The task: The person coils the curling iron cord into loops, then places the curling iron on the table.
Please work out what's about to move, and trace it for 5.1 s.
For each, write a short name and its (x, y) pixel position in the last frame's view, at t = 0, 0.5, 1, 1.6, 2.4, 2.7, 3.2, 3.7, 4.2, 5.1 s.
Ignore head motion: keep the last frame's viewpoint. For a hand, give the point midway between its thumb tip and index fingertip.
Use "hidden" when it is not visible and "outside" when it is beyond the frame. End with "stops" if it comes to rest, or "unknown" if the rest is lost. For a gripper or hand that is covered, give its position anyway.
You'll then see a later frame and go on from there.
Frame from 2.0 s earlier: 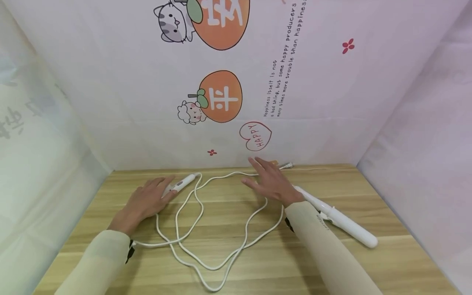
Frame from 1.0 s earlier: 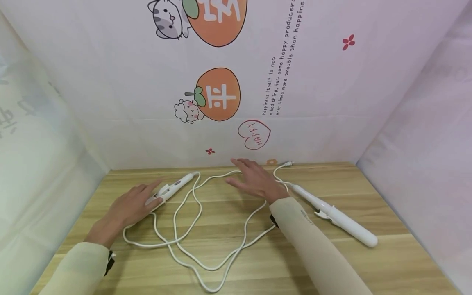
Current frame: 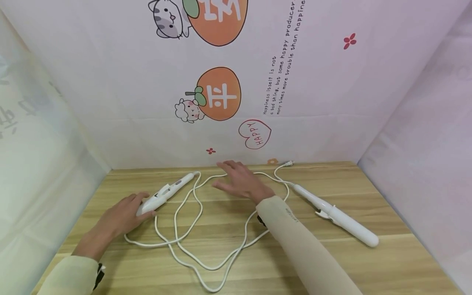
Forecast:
white curling iron with cord: (164, 193) (164, 194) (164, 195) (162, 201) (165, 209) (165, 210) (167, 212) (173, 211) (178, 209) (198, 203)
left hand: (157, 204) (154, 208) (153, 209) (150, 211) (155, 214) (154, 216) (155, 217) (161, 215) (167, 213) (187, 209)
right hand: (219, 174) (214, 176) (213, 180) (210, 184) (209, 190) (209, 197) (211, 202) (216, 202) (223, 201) (242, 200)

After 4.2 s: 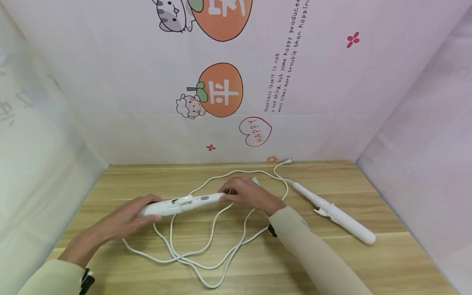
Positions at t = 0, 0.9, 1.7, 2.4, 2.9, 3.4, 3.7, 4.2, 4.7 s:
white curling iron with cord: (180, 205) (200, 200) (217, 194) (217, 194) (211, 190) (204, 186) (200, 183) (193, 181) (197, 188)
left hand: (167, 210) (187, 205) (203, 197) (204, 197) (197, 194) (190, 192) (186, 188) (181, 188) (183, 194)
right hand: (224, 198) (243, 197) (262, 192) (262, 192) (262, 196) (266, 195) (265, 199) (263, 199) (253, 196)

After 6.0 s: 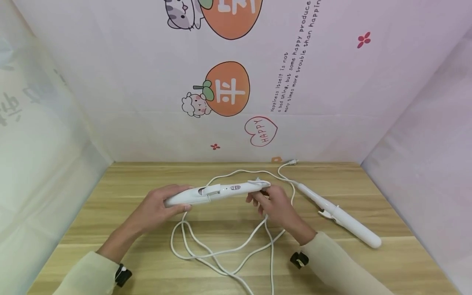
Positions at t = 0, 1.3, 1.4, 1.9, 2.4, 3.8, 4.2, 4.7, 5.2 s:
white curling iron with cord: (209, 193) (203, 177) (202, 177) (204, 193) (203, 206) (202, 184) (197, 178) (197, 185) (199, 202)
left hand: (197, 197) (190, 183) (189, 184) (190, 197) (190, 208) (189, 192) (186, 188) (184, 192) (186, 206)

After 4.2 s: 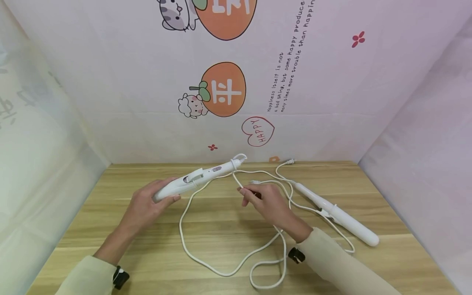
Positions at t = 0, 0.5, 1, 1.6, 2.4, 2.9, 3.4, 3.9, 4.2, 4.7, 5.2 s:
white curling iron with cord: (195, 179) (194, 185) (197, 203) (198, 213) (202, 198) (202, 194) (197, 183) (194, 186) (196, 197) (200, 213) (199, 203)
left hand: (183, 189) (181, 193) (183, 207) (186, 214) (190, 203) (190, 200) (185, 193) (180, 194) (182, 202) (187, 214) (188, 208)

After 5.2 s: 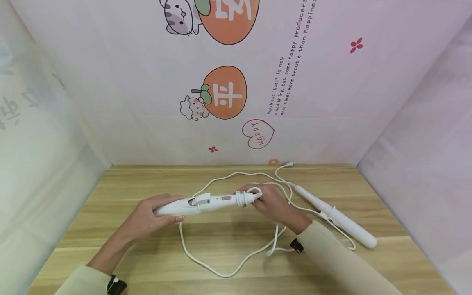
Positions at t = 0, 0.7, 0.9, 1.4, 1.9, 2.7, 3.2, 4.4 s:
white curling iron with cord: (200, 204) (202, 191) (200, 189) (193, 184) (199, 197) (201, 219) (202, 213) (197, 191)
left hand: (189, 209) (191, 199) (189, 196) (182, 192) (184, 204) (189, 221) (190, 215) (184, 198)
right hand: (245, 197) (239, 201) (237, 200) (239, 201) (243, 200) (245, 206) (244, 208) (237, 211)

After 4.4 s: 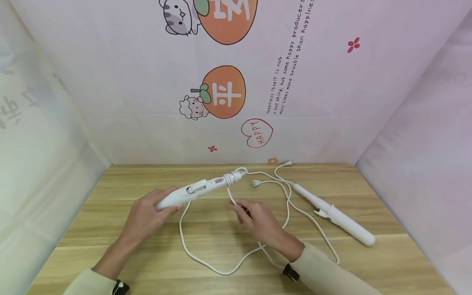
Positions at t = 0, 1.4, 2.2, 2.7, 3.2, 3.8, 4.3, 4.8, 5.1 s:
white curling iron with cord: (196, 190) (202, 221) (201, 205) (203, 197) (199, 193) (203, 211) (208, 226) (204, 217) (205, 208)
left hand: (184, 197) (189, 222) (190, 209) (191, 203) (185, 201) (190, 215) (193, 227) (192, 220) (193, 213)
right hand: (236, 209) (242, 203) (236, 209) (235, 210) (239, 214) (244, 203) (244, 207) (243, 210) (240, 210)

